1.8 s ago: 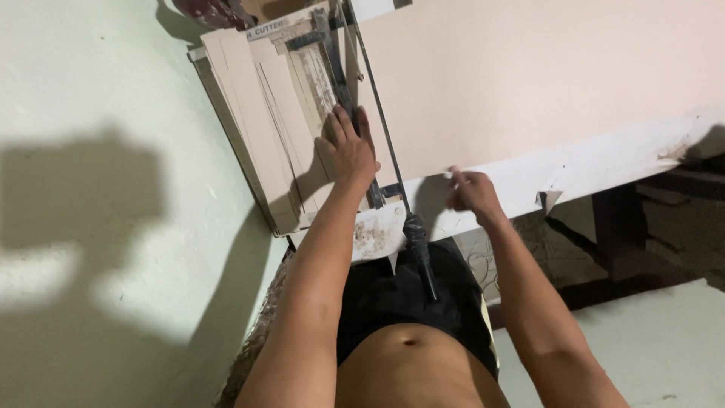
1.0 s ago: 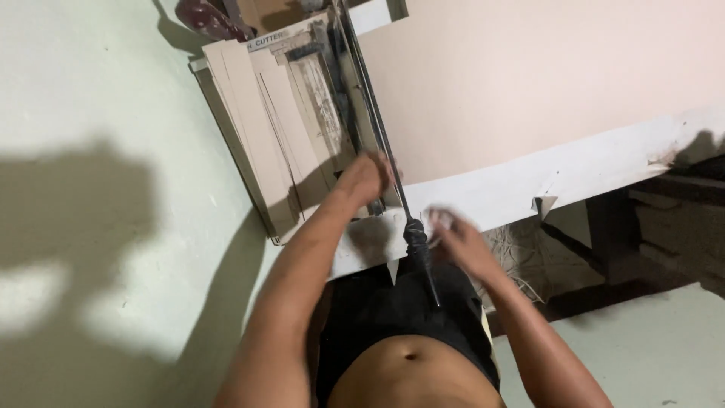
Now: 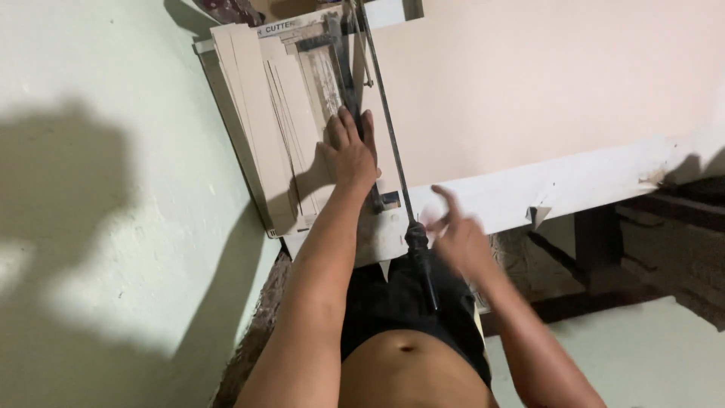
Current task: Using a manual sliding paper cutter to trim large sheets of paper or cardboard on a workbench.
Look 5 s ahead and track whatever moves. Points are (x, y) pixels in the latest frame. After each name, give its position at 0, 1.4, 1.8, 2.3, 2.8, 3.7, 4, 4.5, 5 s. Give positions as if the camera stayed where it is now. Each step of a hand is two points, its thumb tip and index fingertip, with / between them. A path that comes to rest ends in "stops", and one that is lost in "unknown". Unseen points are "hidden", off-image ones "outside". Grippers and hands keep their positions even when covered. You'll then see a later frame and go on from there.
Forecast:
paper cutter blade arm with black handle: (415, 232) (415, 232) (415, 232) (415, 232) (415, 232) (415, 232) (415, 232) (407, 210) (420, 228)
large beige cardboard sheet: (538, 85) (559, 87) (544, 89) (538, 81) (537, 76) (537, 79) (548, 77) stops
narrow beige cardboard strip: hidden (289, 122) (303, 123) (306, 128) (306, 128) hidden hidden hidden hidden
narrow beige cardboard strip: hidden hidden hidden hidden hidden hidden hidden (368, 97) (362, 123)
left hand: (376, 170)/(365, 113) (336, 192)/(336, 194) (346, 145)/(328, 118) (307, 144)/(294, 108) (273, 141)/(242, 133) (385, 164)/(365, 107) (374, 170)/(361, 117) (375, 168)/(364, 112) (387, 196)/(390, 200)
right hand: (419, 216)/(429, 194) (495, 165)/(497, 175) (471, 172)/(474, 173) (469, 163)/(468, 163) (471, 164)/(469, 165) (467, 162)/(466, 163) (439, 181)/(441, 178) (403, 238)/(412, 209) (479, 173)/(487, 172)

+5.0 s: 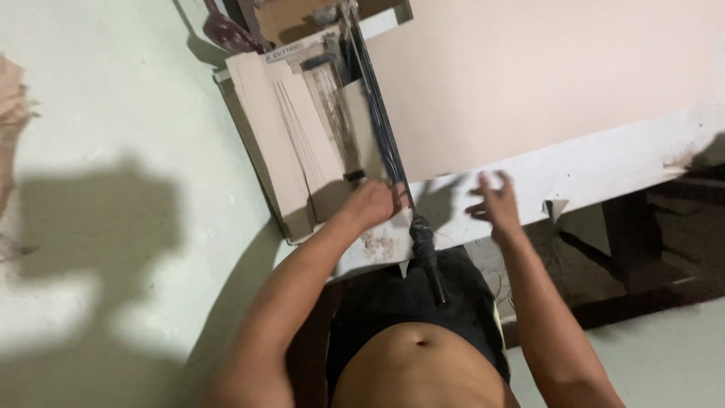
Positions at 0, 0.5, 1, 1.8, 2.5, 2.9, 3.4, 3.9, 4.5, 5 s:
large beige cardboard sheet: (532, 74) (525, 95) (524, 81) (524, 81) (505, 88) (511, 79) (511, 79) (517, 92) (509, 89) (509, 89)
narrow beige cardboard strip: (366, 136) (313, 136) hidden hidden hidden hidden hidden hidden hidden hidden
narrow beige cardboard strip: hidden hidden hidden (371, 130) (319, 135) hidden hidden hidden hidden hidden
narrow beige cardboard strip: hidden hidden hidden hidden hidden hidden (378, 108) (324, 139) (321, 139) hidden
left hand: (395, 202)/(398, 206) (358, 180)/(364, 159) (386, 178)/(366, 126) (404, 183)/(400, 191) (395, 168)/(372, 126) (378, 174)/(366, 126) (389, 170)/(393, 131) (354, 203)/(362, 199) (385, 174)/(366, 128) (387, 176)/(370, 130)
right hand: (480, 173)/(491, 173) (479, 178)/(482, 179) (443, 187)/(449, 189) (454, 198)/(445, 196) (465, 168)/(465, 167) (411, 241)/(431, 194) (415, 250)/(434, 213) (488, 169)/(493, 175) (437, 190)/(441, 195) (414, 255)/(427, 215)

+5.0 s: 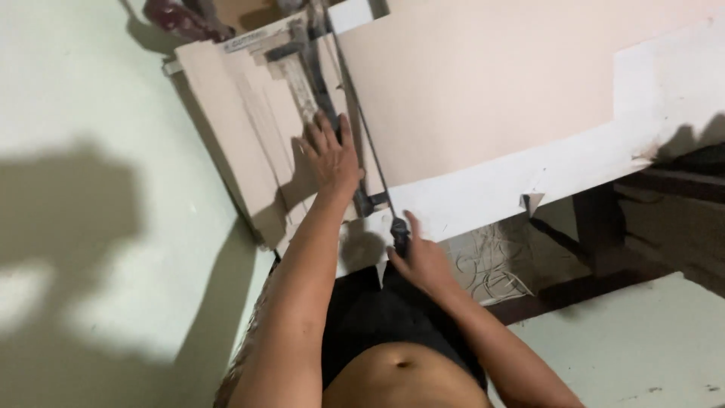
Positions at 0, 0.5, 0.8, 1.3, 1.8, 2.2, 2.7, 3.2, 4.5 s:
large beige cardboard sheet: (485, 79) (485, 79) (485, 79) (485, 79) (485, 79) (485, 79) (584, 29) (617, 0) (488, 82)
narrow beige cardboard strip: (353, 113) (335, 121) (293, 136) (286, 138) (281, 140) (274, 142) (272, 148) stops
left hand: (361, 172)/(340, 122) (354, 191)/(357, 187) (337, 203)/(339, 209) (309, 177)/(320, 163) (309, 187)/(319, 158) (304, 181)/(306, 155) (355, 241)/(337, 205) (348, 320)/(332, 302) (327, 262)/(305, 252)
right hand: (392, 255)/(404, 212) (458, 260)/(463, 234) (499, 273)/(507, 264) (510, 295)/(520, 288) (508, 216)/(512, 203) (527, 169)/(535, 161) (648, 72)/(638, 98) outside (477, 164)/(481, 158)

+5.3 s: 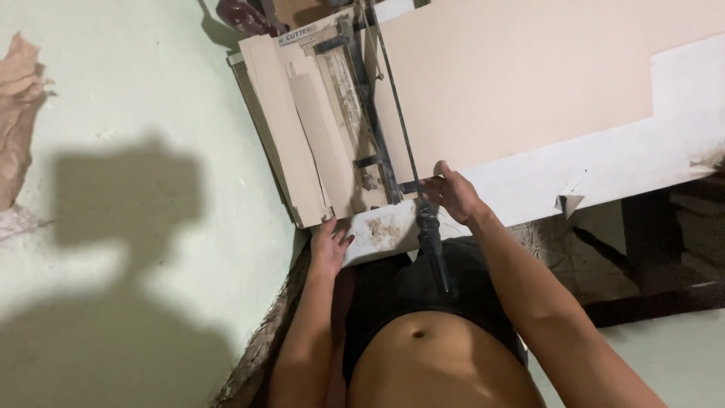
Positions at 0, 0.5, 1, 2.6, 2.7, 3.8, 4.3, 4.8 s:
narrow beige cardboard strip: hidden hidden hidden (386, 108) (383, 119) (318, 117) (318, 117) hidden
narrow beige cardboard strip: hidden hidden hidden hidden hidden hidden (387, 95) (325, 122)
left hand: (335, 214)/(328, 218) (344, 228)/(335, 226) (393, 191)/(387, 170) (374, 124)/(379, 116) (408, 163)/(403, 170) (393, 165)/(380, 111) (399, 154)/(389, 108) (370, 198)/(366, 203)
right hand: (445, 156)/(430, 171) (475, 151)/(472, 160) (476, 153)/(478, 154) (422, 253)/(448, 205) (456, 209)/(459, 192) (430, 194)/(444, 173) (414, 249)/(437, 201) (505, 140)/(505, 151)

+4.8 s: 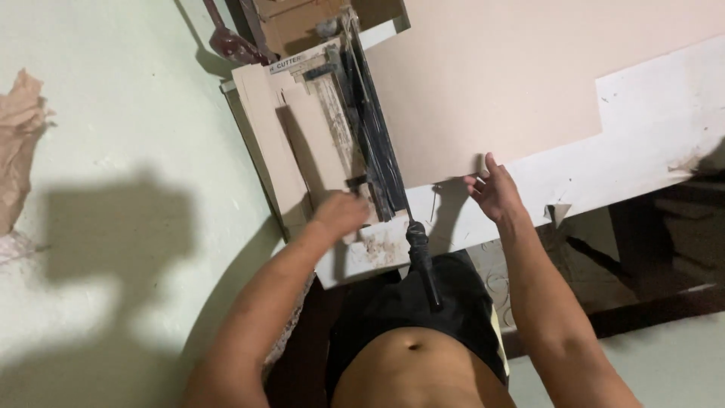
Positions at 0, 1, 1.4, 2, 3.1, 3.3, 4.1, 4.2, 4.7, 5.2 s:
large beige cardboard sheet: (485, 93) (473, 103) (473, 103) (474, 114) (461, 98) (461, 98) (468, 74) (467, 104) (456, 100) (447, 119)
narrow beige cardboard strip: hidden hidden (375, 131) (311, 142) (311, 144) hidden hidden hidden hidden hidden
narrow beige cardboard strip: hidden hidden hidden hidden (376, 117) (373, 126) (311, 139) stops
left hand: (362, 216)/(358, 221) (384, 180)/(368, 132) (376, 162)/(384, 156) (348, 208)/(355, 199) (386, 171)/(379, 135) (391, 175)/(391, 164) (354, 195)/(359, 184) (354, 190)/(358, 179) (382, 156)/(366, 131) (377, 165)/(363, 129)
right hand: (488, 155)/(489, 165) (419, 260)/(420, 214) (426, 254)/(436, 222) (468, 186)/(474, 191) (414, 265)/(433, 217) (442, 208)/(447, 204) (469, 144)/(477, 151) (474, 171)/(487, 177) (458, 175)/(463, 182) (440, 193)/(441, 208)

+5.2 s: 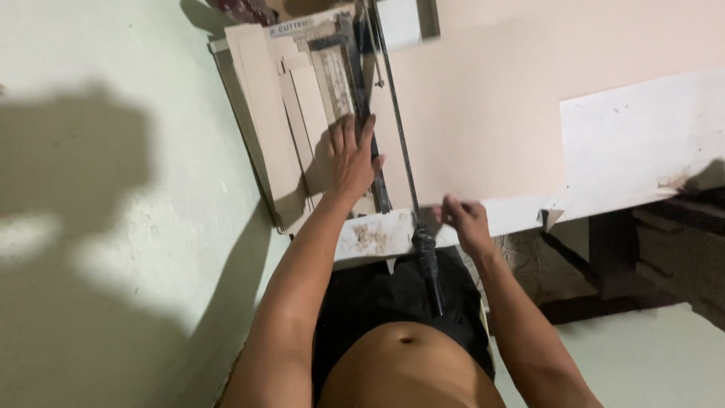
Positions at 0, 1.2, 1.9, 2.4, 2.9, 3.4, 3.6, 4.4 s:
paper cutter blade arm with black handle: (423, 237) (423, 237) (423, 237) (415, 216) (425, 235) stops
large beige cardboard sheet: (464, 119) (474, 99) (453, 101) (460, 98) (460, 98) (441, 104) stops
narrow beige cardboard strip: hidden (382, 119) (312, 128) hidden hidden hidden hidden hidden
narrow beige cardboard strip: hidden hidden hidden (381, 101) (378, 119) (312, 123) (313, 125) hidden
left hand: (383, 158)/(371, 119) (388, 182)/(385, 183) (394, 173)/(379, 120) (389, 171)/(377, 116) (393, 189)/(387, 192) (376, 174)/(378, 138) (391, 170)/(377, 115) (392, 167)/(392, 149)
right hand: (445, 196)/(445, 210) (443, 221)/(447, 207) (447, 176)/(444, 182) (416, 245)/(422, 211) (466, 184)/(475, 182) (449, 180)/(447, 186) (446, 177)/(442, 191) (447, 246)/(439, 223)

